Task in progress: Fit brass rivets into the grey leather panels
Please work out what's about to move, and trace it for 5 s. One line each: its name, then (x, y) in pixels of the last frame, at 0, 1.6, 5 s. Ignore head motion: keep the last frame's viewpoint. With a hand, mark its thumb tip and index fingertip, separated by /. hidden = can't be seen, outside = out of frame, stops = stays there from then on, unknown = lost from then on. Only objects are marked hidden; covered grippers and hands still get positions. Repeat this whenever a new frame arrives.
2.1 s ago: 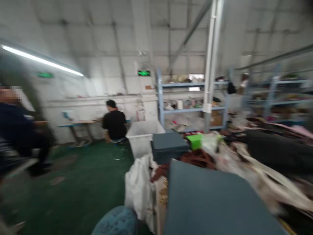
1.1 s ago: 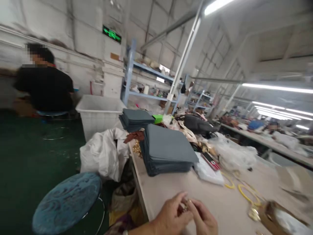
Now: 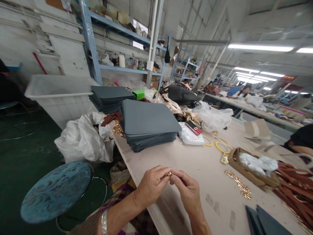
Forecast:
grey leather panel: (149, 117) (152, 128) (191, 190)
right hand: (173, 177)/(170, 175) (151, 134)/(148, 138) (210, 179)/(211, 180)

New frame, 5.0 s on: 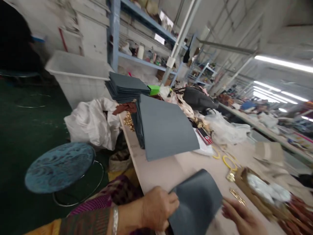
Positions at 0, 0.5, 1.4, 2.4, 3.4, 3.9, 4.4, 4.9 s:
grey leather panel: (196, 202) (198, 213) (204, 216) outside stops
grey leather panel: (166, 128) (166, 128) (166, 128) (166, 128) (166, 128) (166, 128) (167, 136) (179, 211)
brass rivet: hidden hidden hidden (187, 233) (164, 193) (155, 177) hidden hidden
left hand: (171, 227)/(176, 212) (165, 218)/(175, 212) (161, 205)/(179, 206) outside/(196, 207) (161, 204)/(167, 177) (154, 178)/(158, 169) (148, 166)/(154, 172) (167, 190)/(160, 203)
right hand: (219, 197)/(218, 197) (182, 201)/(178, 203) (195, 199)/(197, 191) outside (166, 205)/(164, 195) (159, 179)/(158, 179) (165, 170)/(167, 178) outside

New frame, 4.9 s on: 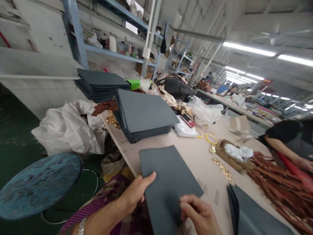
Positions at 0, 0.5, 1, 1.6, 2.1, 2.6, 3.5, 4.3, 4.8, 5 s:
grey leather panel: (169, 186) (176, 192) (177, 182) (175, 177) (172, 177) (174, 175) (187, 188) (188, 189) (187, 194) (188, 190)
left hand: (157, 173)/(154, 186) (166, 179)/(164, 190) (173, 176)/(176, 180) (166, 168)/(164, 174) (167, 167)/(163, 180) (171, 170)/(169, 170) (154, 197)/(172, 183) (163, 203)/(173, 189) (158, 200)/(172, 192) unknown
right hand: (180, 204)/(179, 207) (172, 192)/(172, 195) (174, 175)/(178, 178) (173, 177)/(172, 178) (173, 180)/(173, 183) (173, 176)/(176, 180) (234, 182)/(231, 182) (208, 171)/(207, 172) (172, 182)/(168, 184) (172, 181)/(169, 179)

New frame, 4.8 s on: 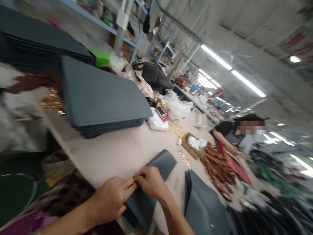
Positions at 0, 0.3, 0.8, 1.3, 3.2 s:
right hand: (137, 178)/(132, 181) (137, 177)/(134, 175) (138, 177)/(136, 179) (138, 176)/(141, 173) (115, 138)/(112, 131)

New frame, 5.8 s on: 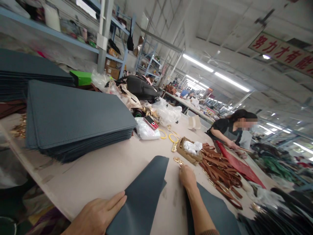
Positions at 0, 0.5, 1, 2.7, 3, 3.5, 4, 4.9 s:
grey leather panel: (142, 199) (143, 201) (143, 204) (143, 174) (133, 209) (149, 208) outside (197, 225)
brass rivet: hidden hidden hidden hidden (123, 199) (131, 201) outside hidden
right hand: (183, 169)/(180, 168) (177, 166)/(180, 165) (176, 166)/(177, 172) (121, 193)/(122, 200) (125, 200)/(122, 200) (155, 200)/(164, 177) outside/(247, 216) (108, 225)/(99, 221)

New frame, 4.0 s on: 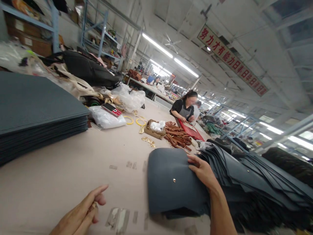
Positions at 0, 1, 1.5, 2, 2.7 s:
grey leather panel: (174, 180) (164, 166) stops
grey leather panel: (37, 101) (37, 101) (37, 101) (37, 101) (52, 149)
left hand: (94, 202)/(103, 186) (62, 217)/(66, 182) unknown
right hand: (192, 168)/(187, 158) (66, 210)/(53, 213) unknown

